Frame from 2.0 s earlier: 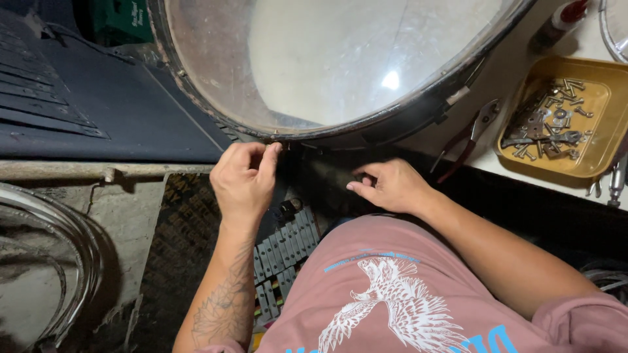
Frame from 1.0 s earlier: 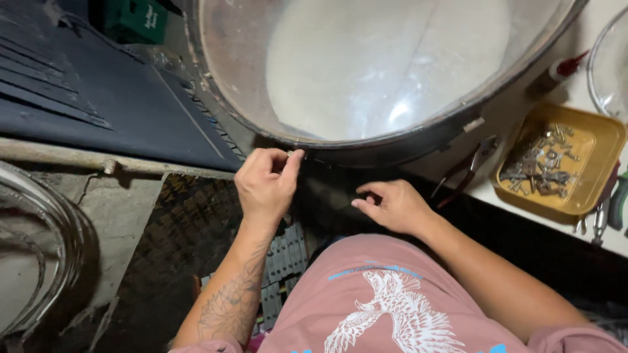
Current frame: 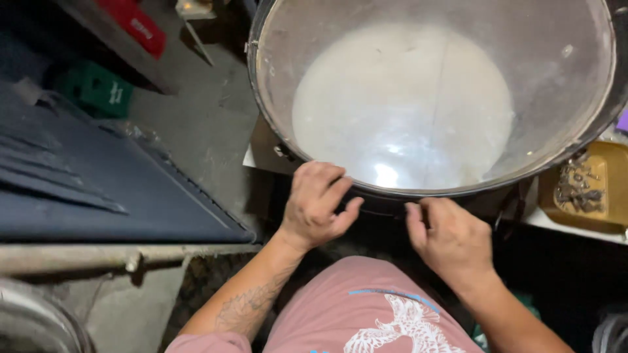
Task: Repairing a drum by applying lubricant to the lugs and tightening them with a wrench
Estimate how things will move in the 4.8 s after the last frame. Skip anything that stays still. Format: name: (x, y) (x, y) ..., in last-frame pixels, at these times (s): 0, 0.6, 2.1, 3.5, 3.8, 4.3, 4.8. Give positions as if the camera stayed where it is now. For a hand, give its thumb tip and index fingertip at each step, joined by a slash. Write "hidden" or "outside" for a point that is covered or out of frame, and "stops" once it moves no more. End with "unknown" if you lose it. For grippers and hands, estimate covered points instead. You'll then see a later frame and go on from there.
left hand: (362, 199)/(351, 182) (355, 207)/(348, 183) (315, 200)/(309, 180) (333, 200)/(333, 169) stops
right hand: (411, 208)/(424, 206) (404, 205)/(417, 219) (409, 202)/(416, 199) (402, 203)/(417, 216) (402, 203)/(417, 215) (400, 203)/(420, 215) (402, 203)/(424, 213)

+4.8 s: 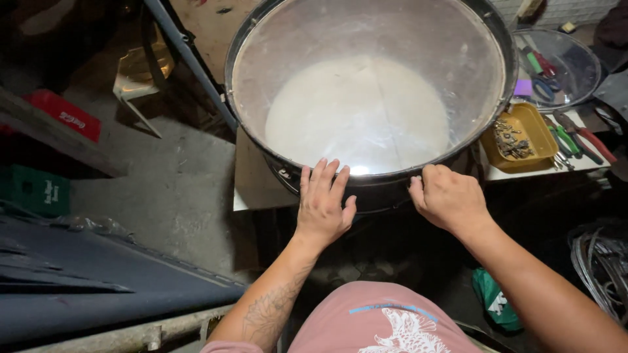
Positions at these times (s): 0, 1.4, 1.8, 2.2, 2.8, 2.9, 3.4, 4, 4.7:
left hand: (353, 199)/(347, 170) (351, 200)/(346, 169) (351, 201)/(346, 169) (353, 201)/(347, 169) (353, 201)/(347, 168) (353, 201)/(347, 169) (354, 198)/(346, 170) (501, 176)/(498, 159) (533, 175)/(523, 168)
right hand: (410, 183)/(430, 186) (412, 180)/(431, 186) (412, 179)/(429, 185) (412, 179)/(427, 184) (410, 177)/(426, 185) (409, 178)/(425, 186) (443, 204)/(454, 222) (540, 177)/(546, 194) (562, 143)/(559, 141)

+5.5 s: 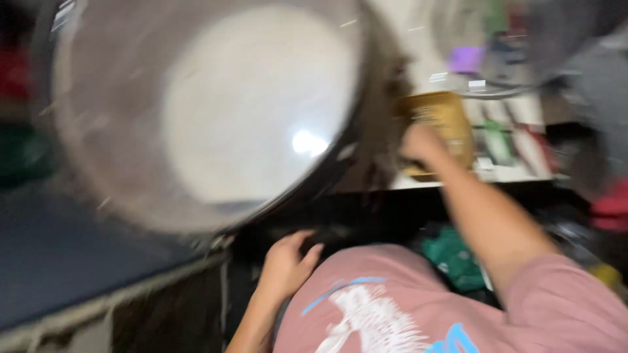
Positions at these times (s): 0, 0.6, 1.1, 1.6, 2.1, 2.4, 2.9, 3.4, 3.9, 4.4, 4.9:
silver combination wrench: hidden hidden (439, 140) (270, 253) (266, 235) (264, 231) (262, 227) (262, 229) (267, 240) (267, 228) (258, 223)
small metal drum tension bolt: (344, 150) (344, 150) (344, 150) (344, 150) (245, 218) stops
left hand: (319, 247)/(313, 233) (262, 282)/(263, 272) (277, 281)/(280, 271) (254, 244)/(260, 243) (250, 236)/(258, 236) (244, 235)/(255, 236) (244, 234)/(259, 233) (243, 231)/(262, 234) (249, 233)/(266, 234) (249, 228)/(267, 226) (248, 224)/(262, 225)
right hand: (405, 149)/(414, 151) (429, 143)/(440, 136) (434, 149)/(437, 155) (278, 260)/(280, 263) (282, 239)/(281, 238) (277, 229)/(274, 224) (275, 225)/(273, 219) (276, 225)/(273, 220) (284, 250)/(277, 241) (286, 226)/(280, 222) (271, 220)/(269, 218)

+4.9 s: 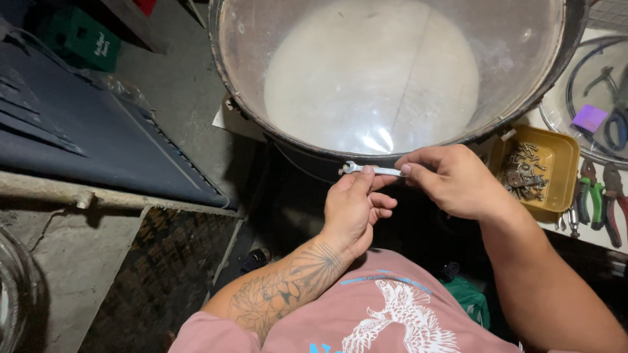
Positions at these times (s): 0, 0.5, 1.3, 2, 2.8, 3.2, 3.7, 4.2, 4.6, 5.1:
silver combination wrench: (383, 171) (381, 173) (372, 203) (317, 172) (365, 209) (375, 200) (368, 205) (303, 169) (357, 210) (372, 202)
left hand: (369, 169)/(378, 176) (368, 171)/(374, 179) (370, 189)/(374, 198) (320, 172)/(325, 168) (363, 195)/(358, 184) (367, 184)/(362, 179) (363, 188)/(358, 182) (330, 170)/(325, 168) (355, 185)/(357, 190) (360, 177)/(363, 180)
right hand: (405, 170)/(397, 169) (403, 173)/(395, 173) (394, 217)/(383, 206) (389, 195)/(386, 157) (388, 192)/(384, 160) (394, 190)/(387, 160) (398, 191)/(389, 160) (393, 183)/(388, 157) stops

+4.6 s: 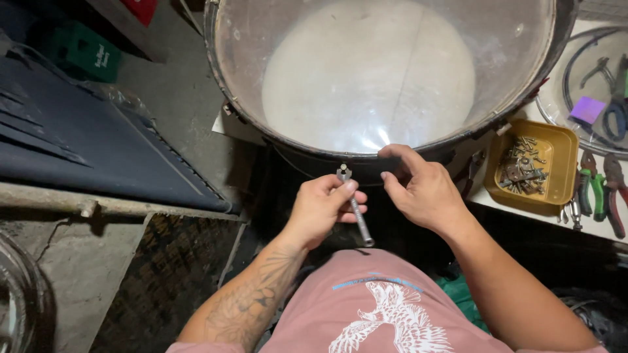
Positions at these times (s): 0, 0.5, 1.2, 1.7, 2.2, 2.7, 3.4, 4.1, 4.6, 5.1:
silver combination wrench: (356, 209) (371, 200) (304, 167) (352, 209) (372, 199) (315, 184) (362, 206) (314, 182) (339, 210) (373, 198)
left hand: (353, 184)/(355, 188) (358, 176)/(361, 178) (330, 168)/(324, 172) (350, 187)/(348, 185) (358, 177)/(356, 175) (333, 176)/(336, 173) (353, 180)/(354, 181) (336, 174)/(337, 176) (340, 186)/(340, 185) (355, 176)/(354, 176)

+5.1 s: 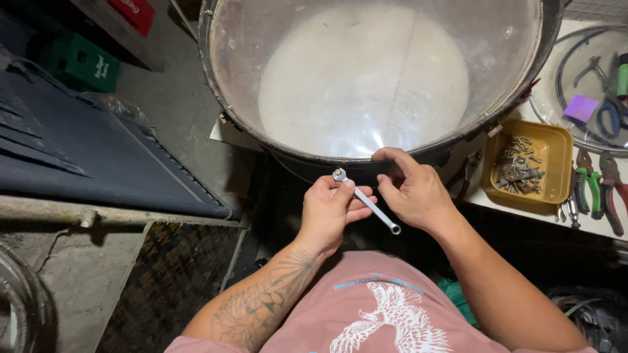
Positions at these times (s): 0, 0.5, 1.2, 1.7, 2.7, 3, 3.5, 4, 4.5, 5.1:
silver combination wrench: (368, 202) (300, 175) (358, 211) (366, 203) (333, 214) (358, 211) (354, 208) (292, 179) (359, 210) (307, 188)
left hand: (350, 181)/(349, 182) (321, 175)/(318, 177) (350, 193)/(348, 187) (353, 184)/(350, 182) (334, 193)/(335, 193) (351, 188)/(352, 190) (350, 185)/(351, 186) (318, 178)/(318, 171) (351, 186)/(350, 188) (326, 181)/(327, 179)

